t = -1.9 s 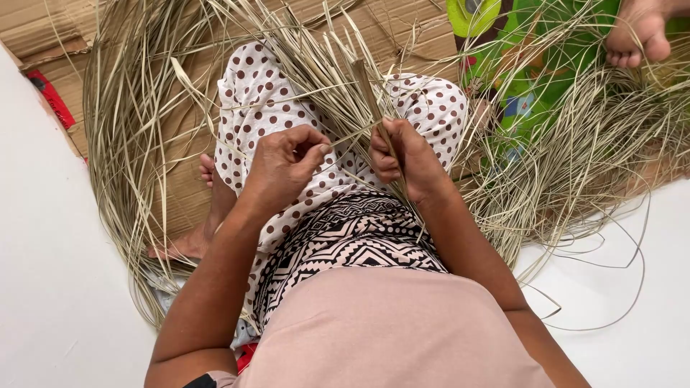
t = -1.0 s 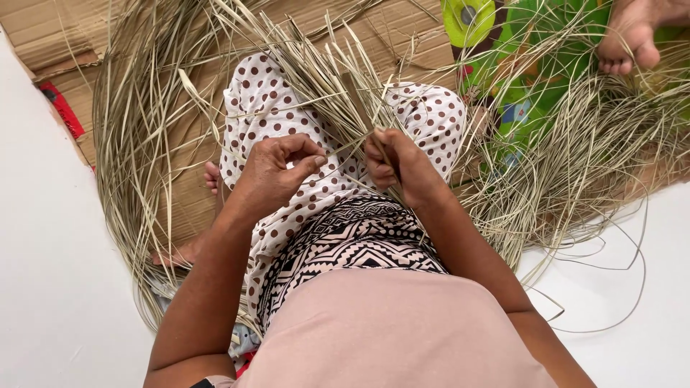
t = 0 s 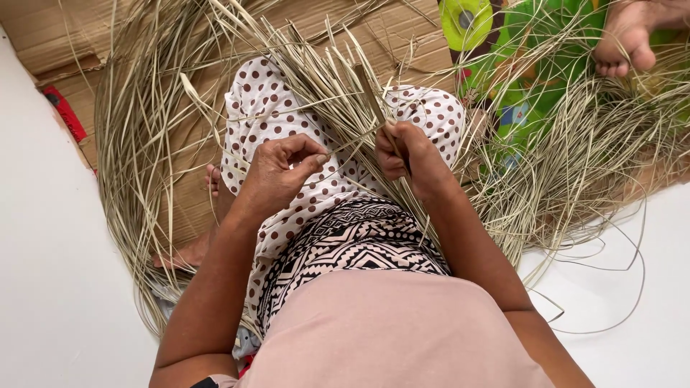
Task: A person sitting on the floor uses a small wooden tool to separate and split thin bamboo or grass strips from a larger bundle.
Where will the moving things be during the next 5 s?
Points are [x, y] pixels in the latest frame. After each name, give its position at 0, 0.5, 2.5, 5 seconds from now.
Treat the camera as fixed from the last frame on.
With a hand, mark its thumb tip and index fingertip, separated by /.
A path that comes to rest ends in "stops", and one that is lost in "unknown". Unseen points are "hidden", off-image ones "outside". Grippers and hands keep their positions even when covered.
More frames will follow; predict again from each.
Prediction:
flat wooden scraping tool: [385, 125] [366, 128] [632, 60] [271, 144]
thin dried grass strip: [350, 143] [369, 137] [400, 97] hidden
left hand: [322, 163]/[326, 161] [364, 143]/[369, 140] [259, 144]/[265, 143] unknown
right hand: [388, 122]/[395, 143] [373, 134]/[382, 155] [648, 21]/[644, 31] [258, 164]/[244, 160]

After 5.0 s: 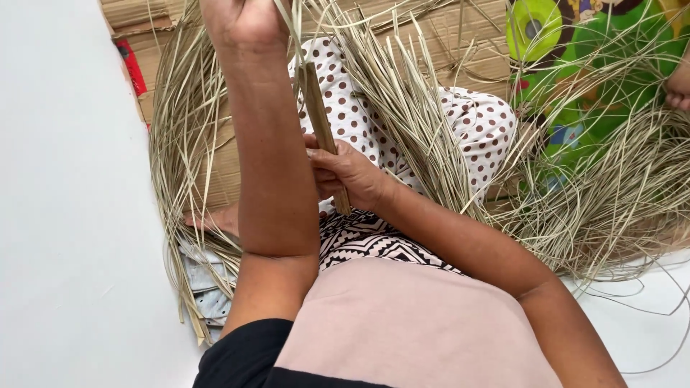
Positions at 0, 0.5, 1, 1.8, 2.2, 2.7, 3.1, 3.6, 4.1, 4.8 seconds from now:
flat wooden scraping tool: [325, 136] [345, 128] [427, 117] [449, 76] [427, 73] [429, 110] [426, 104] [422, 110] [426, 134] [447, 119]
thin dried grass strip: [295, 54] [289, 42] [288, 36] [405, 88] [401, 101] [411, 103] [417, 111] [410, 112] [397, 125] [372, 128]
right hand: [309, 153]/[296, 146] [319, 140]/[318, 144] [392, 121]/[387, 117] [420, 64]/[423, 59] [398, 73]/[400, 76] [412, 102]/[418, 118] [417, 112]/[428, 129] [415, 105]/[412, 137] [427, 108]/[424, 141] [455, 97]/[446, 135]

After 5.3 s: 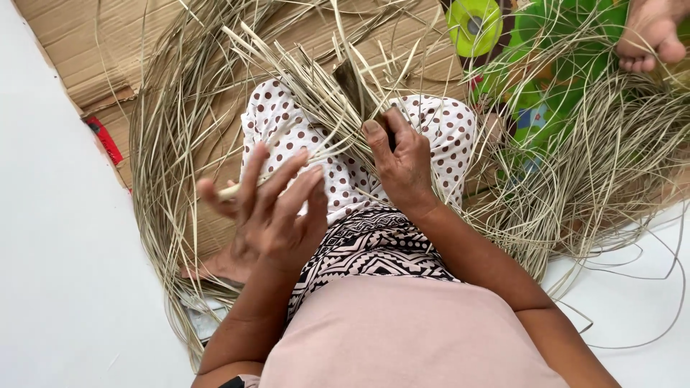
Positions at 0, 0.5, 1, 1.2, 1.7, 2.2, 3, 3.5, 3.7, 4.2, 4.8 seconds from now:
flat wooden scraping tool: [370, 112] [358, 125] [371, 146] [381, 141] [404, 113] [360, 118] [396, 122] [380, 122] [372, 130] [374, 143] [404, 131]
thin dried grass strip: [336, 147] [348, 135] [360, 138] [356, 140] [344, 142] [362, 133] [365, 136] [378, 124] [368, 134] [367, 140] [355, 148]
left hand: [317, 167]/[320, 169] [340, 139]/[338, 120] [354, 146]/[358, 152] [334, 155]/[340, 161] [286, 175]/[292, 180] [358, 138]/[364, 141] [340, 147]/[339, 135] [371, 128]/[378, 135] [359, 142]/[367, 150] [356, 147]/[363, 153] [305, 178]/[313, 184]
right hand: [370, 127]/[372, 140] [357, 123]/[365, 152] [369, 131]/[377, 152] [378, 120]/[382, 147] [412, 100]/[411, 130] [367, 127]/[370, 152] [398, 112]/[398, 144] [383, 117]/[386, 148] [373, 129]/[378, 157] [371, 133]/[379, 162] [412, 118]/[411, 149]

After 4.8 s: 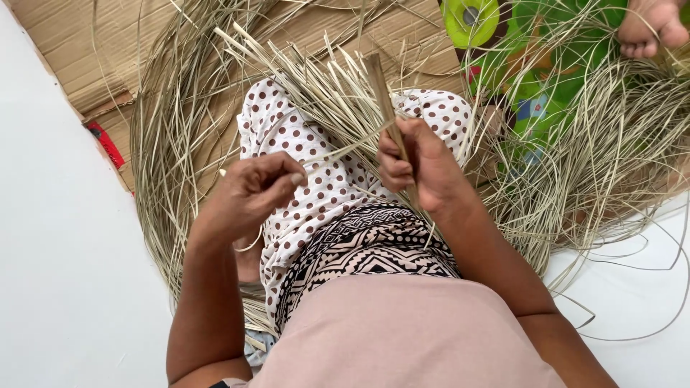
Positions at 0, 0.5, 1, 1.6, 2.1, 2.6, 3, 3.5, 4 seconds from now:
flat wooden scraping tool: [394, 129] [354, 129] [382, 131] [361, 145] [383, 128] [361, 145] [376, 131] [373, 134] [359, 129]
thin dried grass strip: [345, 149] [353, 132] [339, 156] [355, 149] [346, 139] [351, 149] [347, 137] [346, 148] [355, 135]
left hand: [296, 181]/[304, 187] [346, 141]/[354, 148] [292, 180]/[300, 189] [346, 156]/[353, 166] [319, 164]/[314, 147] [336, 159]/[342, 166] [326, 154]/[323, 138] [324, 163]/[329, 170] [351, 143]/[355, 143]
right hand: [401, 116]/[402, 146] [358, 127]/[358, 158] [390, 119]/[394, 150] [367, 137]/[377, 167] [381, 115]/[388, 145] [367, 131]/[373, 162] [374, 118]/[383, 144] [382, 122]/[386, 151] [358, 133]/[367, 157]

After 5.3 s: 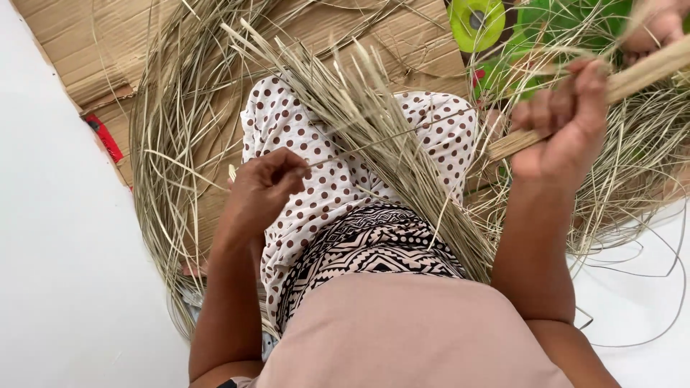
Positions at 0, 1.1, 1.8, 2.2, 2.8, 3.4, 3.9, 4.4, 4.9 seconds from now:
flat wooden scraping tool: [591, 99] [391, 124] [365, 126] [388, 134] [370, 123] [383, 114] [389, 130] [529, 70] [401, 95]
thin dried grass strip: [399, 135] [361, 143] [364, 143] [361, 152] [371, 142] [375, 143] [355, 149] [309, 118] [357, 121]
left hand: [300, 178]/[308, 175] [336, 162]/[342, 163] [360, 155]/[361, 144] [333, 169]/[341, 172] [368, 152]/[376, 151] [363, 150]/[367, 132] [323, 172]/[330, 173] [285, 154]/[285, 153] [340, 150]/[340, 148]
right hand: [608, 76]/[579, 81] [392, 122]/[405, 142] [367, 134]/[373, 156] [395, 123]/[395, 150] [376, 134]/[384, 151] [391, 125]/[387, 143] [389, 118]/[389, 144] [568, 41]/[502, 65] [397, 112]/[389, 77]

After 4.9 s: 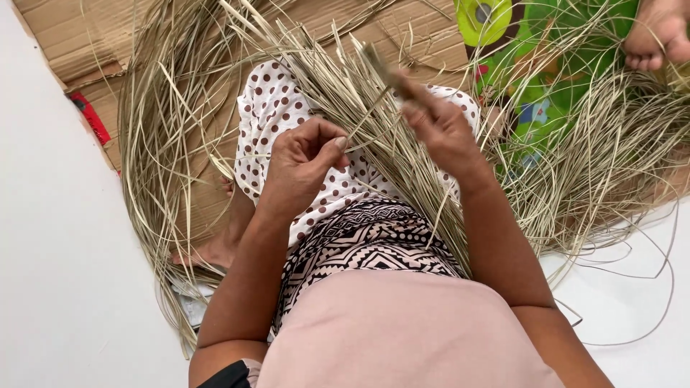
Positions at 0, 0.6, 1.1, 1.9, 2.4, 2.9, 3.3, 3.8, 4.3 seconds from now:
flat wooden scraping tool: [410, 92] [425, 98] [647, 73] [320, 149] [351, 102] [432, 31] [322, 108] [360, 83] [325, 109]
thin dried grass strip: [364, 116] [372, 123] [410, 64] [185, 175] hidden hidden hidden hidden hidden
thin dried grass strip: hidden hidden hidden [104, 206] [326, 129] [322, 128] [318, 126] [312, 138] [322, 142]
left hand: [345, 145]/[346, 143] [358, 138]/[366, 137] [265, 111]/[268, 112] [119, 53]/[128, 76] [256, 119]/[254, 96] [251, 118]/[267, 111] [301, 125]/[318, 137] [306, 190]/[313, 185] [337, 163]/[345, 174]
right hand: [405, 109]/[398, 72] [391, 111]/[384, 110] [689, 39]/[648, 42] [322, 155]/[312, 122] [345, 125]/[342, 130] [436, 46]/[439, 19] [329, 117]/[347, 130] [358, 73]/[357, 100] [337, 123]/[338, 138]

